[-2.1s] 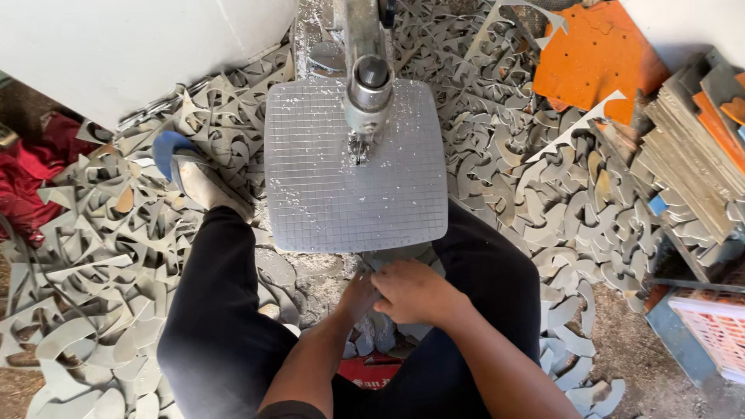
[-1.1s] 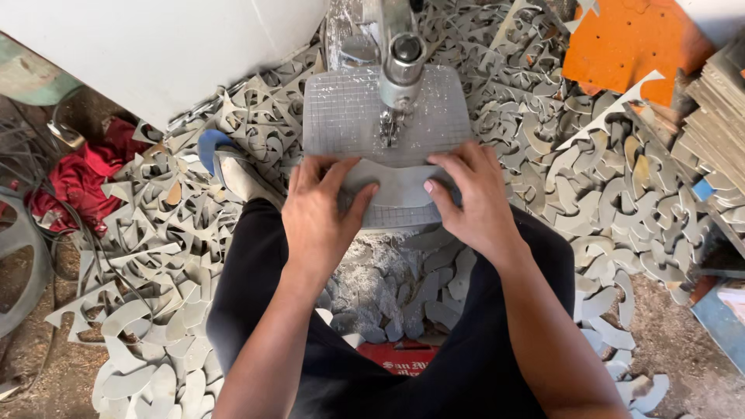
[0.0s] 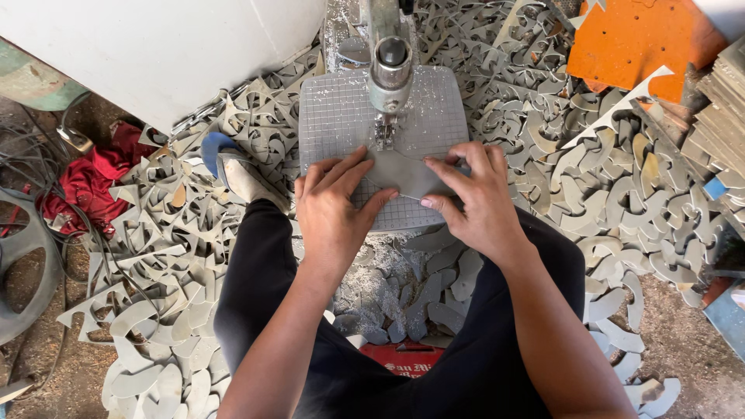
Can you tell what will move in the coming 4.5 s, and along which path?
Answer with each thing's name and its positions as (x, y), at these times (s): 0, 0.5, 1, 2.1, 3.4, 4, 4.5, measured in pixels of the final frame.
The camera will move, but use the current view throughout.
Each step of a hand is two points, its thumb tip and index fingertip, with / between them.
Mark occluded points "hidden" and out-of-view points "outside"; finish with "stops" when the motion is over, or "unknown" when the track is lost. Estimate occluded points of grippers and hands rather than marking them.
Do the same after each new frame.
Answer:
left hand: (396, 198)/(367, 163) (394, 193)/(368, 164) (390, 189)/(369, 158) (381, 181)/(368, 142) (382, 173)/(364, 132) (384, 167)/(366, 128) (381, 165)/(370, 124)
right hand: (422, 204)/(429, 164) (422, 199)/(432, 162) (414, 197)/(431, 165) (402, 194)/(425, 166) (388, 184)/(415, 165) (389, 189)/(419, 161) (406, 199)/(427, 184)

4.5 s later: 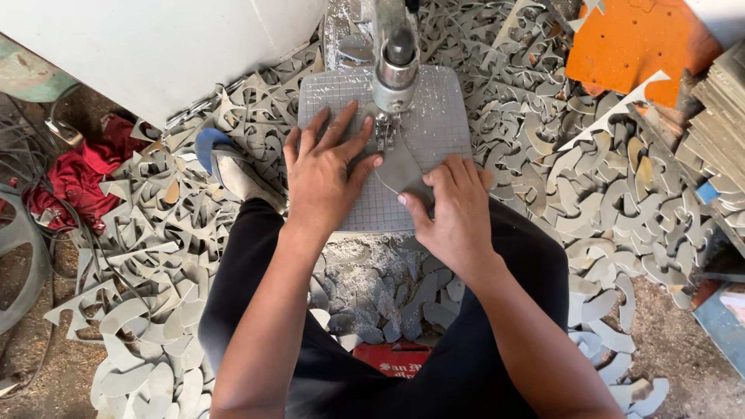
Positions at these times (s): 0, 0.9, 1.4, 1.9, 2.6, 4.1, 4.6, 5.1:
curved grey flat cutout piece: (396, 164) (393, 159) (391, 164) (389, 165) (388, 163) (372, 149) (373, 139) (378, 131)
left hand: (380, 165)/(370, 123) (377, 173)/(363, 131) (382, 176)/(365, 133) (406, 207)/(361, 135) (411, 208)/(363, 133) (364, 186)/(343, 127) (351, 170)/(339, 126) (345, 152)/(342, 122)
right hand: (405, 199)/(426, 185) (388, 189)/(411, 183) (404, 203)/(419, 176) (420, 161)/(408, 128) (418, 155)/(407, 126) (420, 162)/(414, 135) (421, 166)/(414, 141) (418, 176)/(413, 149)

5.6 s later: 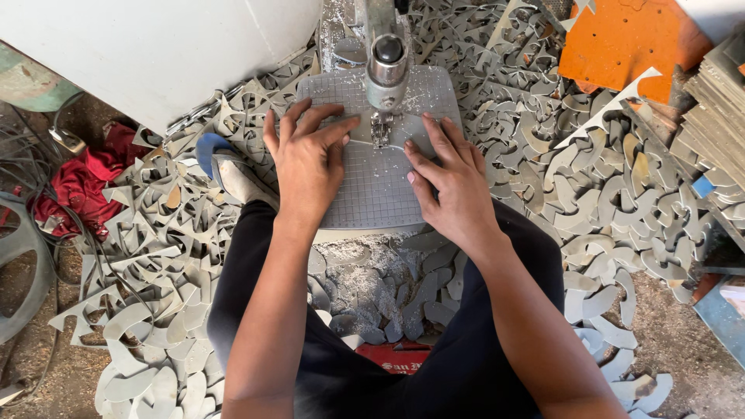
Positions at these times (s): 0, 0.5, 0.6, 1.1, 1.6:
curved grey flat cutout piece: (378, 128) (386, 97) (365, 90) (313, 133) (347, 202)
left hand: (340, 140)/(357, 121) (341, 124)/(351, 100) (340, 124)/(343, 99) (359, 188)/(350, 171) (362, 228)/(360, 205)
right hand: (413, 175)/(407, 151) (409, 161)/(417, 125) (416, 161)/(425, 139) (489, 144)/(520, 112) (376, 239)/(373, 196)

